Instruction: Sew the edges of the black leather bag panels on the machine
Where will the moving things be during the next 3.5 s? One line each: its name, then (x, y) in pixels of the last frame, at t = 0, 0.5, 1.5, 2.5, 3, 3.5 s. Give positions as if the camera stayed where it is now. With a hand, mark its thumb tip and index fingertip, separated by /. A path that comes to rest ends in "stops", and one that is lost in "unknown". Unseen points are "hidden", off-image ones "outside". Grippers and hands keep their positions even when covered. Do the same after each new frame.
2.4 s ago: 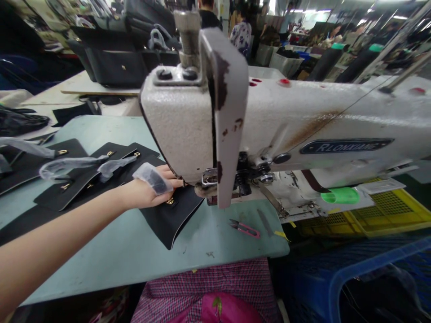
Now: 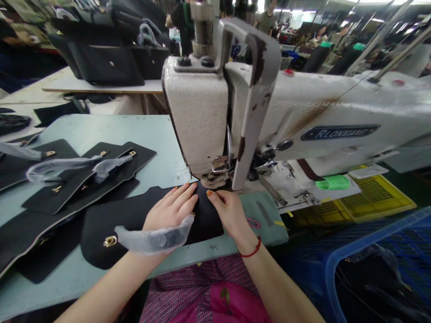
black leather panel with wrapped handle: (152, 224) (164, 217) (157, 210) (160, 204) (156, 201) (152, 201)
left hand: (191, 208)/(196, 196) (189, 211)/(193, 199) (181, 205)/(185, 198) unknown
right hand: (209, 191)/(218, 207) (213, 204)/(221, 219) (214, 207)/(217, 221) (210, 197)/(211, 218) (209, 187)/(205, 204) (214, 200)/(209, 216)

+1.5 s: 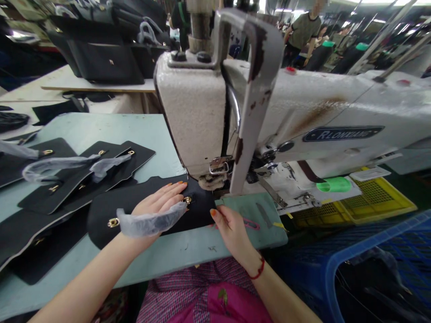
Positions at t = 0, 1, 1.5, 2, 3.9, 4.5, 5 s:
black leather panel with wrapped handle: (154, 211) (156, 206) (152, 202) (148, 202) (187, 203) (166, 242) (197, 247)
right hand: (212, 209)/(215, 223) (208, 199)/(209, 220) (207, 188)/(203, 205) (212, 201)/(207, 217) (199, 190)/(199, 207) (201, 194)/(204, 212) (205, 195)/(214, 211)

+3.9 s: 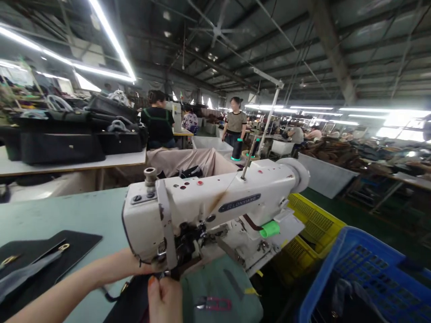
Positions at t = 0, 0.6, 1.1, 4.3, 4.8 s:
black leather panel with wrapped handle: (135, 301) outside outside outside outside
left hand: (162, 267)/(165, 255) (160, 270)/(170, 259) (165, 270)/(168, 264) (145, 285)/(152, 280) outside/(114, 311)
right hand: (153, 274)/(152, 303) (154, 280)/(157, 307) (159, 280)/(170, 298) unknown

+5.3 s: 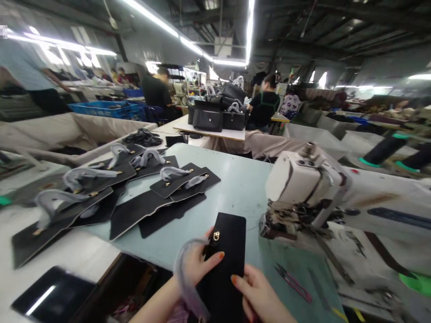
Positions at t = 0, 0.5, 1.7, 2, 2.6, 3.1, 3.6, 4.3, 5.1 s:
black leather panel with wrapped handle: (226, 265) (255, 189) (255, 189) (255, 189) (255, 189) (255, 189) (255, 189) hidden hidden
black leather panel with wrapped handle: (176, 180) (175, 175) (209, 295) (222, 285) (227, 273) (220, 246) (238, 225) (250, 217) (250, 211)
left hand: (215, 246)/(214, 230) (176, 187)/(173, 181) unknown
right hand: (234, 270)/(230, 270) (223, 259)/(221, 246) (244, 299)/(227, 283) (263, 296)/(255, 278) outside (291, 304)/(279, 315) (262, 266)/(250, 285) (267, 230)/(262, 242) (263, 231)/(253, 245)

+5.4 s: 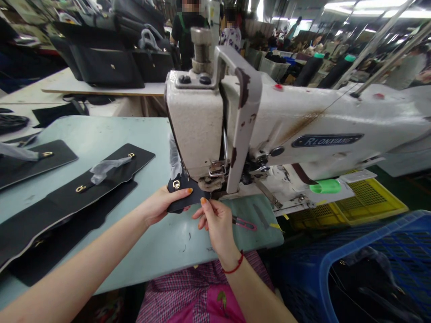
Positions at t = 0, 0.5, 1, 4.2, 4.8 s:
black leather panel with wrapped handle: (185, 184) (181, 180) (178, 181) (161, 219) (158, 224)
left hand: (192, 192)/(191, 193) (191, 187)/(189, 190) (189, 188)/(188, 190) (180, 231)/(173, 215) (183, 223)/(185, 218)
right hand: (204, 199)/(196, 218) (200, 193)/(190, 209) (199, 191)/(190, 208) (210, 205)/(217, 219) (208, 208)/(217, 224)

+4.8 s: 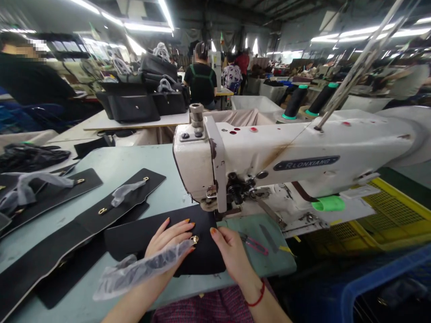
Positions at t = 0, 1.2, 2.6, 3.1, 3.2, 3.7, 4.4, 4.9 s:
black leather panel with wrapped handle: (165, 244) (162, 233) (156, 237) (163, 232) (162, 230) (177, 216) (171, 222) (171, 219)
left hand: (188, 244)/(190, 238) (185, 227)/(188, 218) (184, 224)/(189, 218) (186, 210)/(189, 209) (186, 207)/(188, 207) (191, 232)/(182, 246) (206, 217)/(206, 230) (207, 211)/(200, 228)
right hand: (212, 228)/(221, 244) (213, 236)/(210, 252) (213, 235)/(217, 258) (210, 221)/(215, 241) (210, 218)/(215, 237) (208, 210)/(211, 230) (211, 215)/(212, 231) (213, 235)/(211, 250)

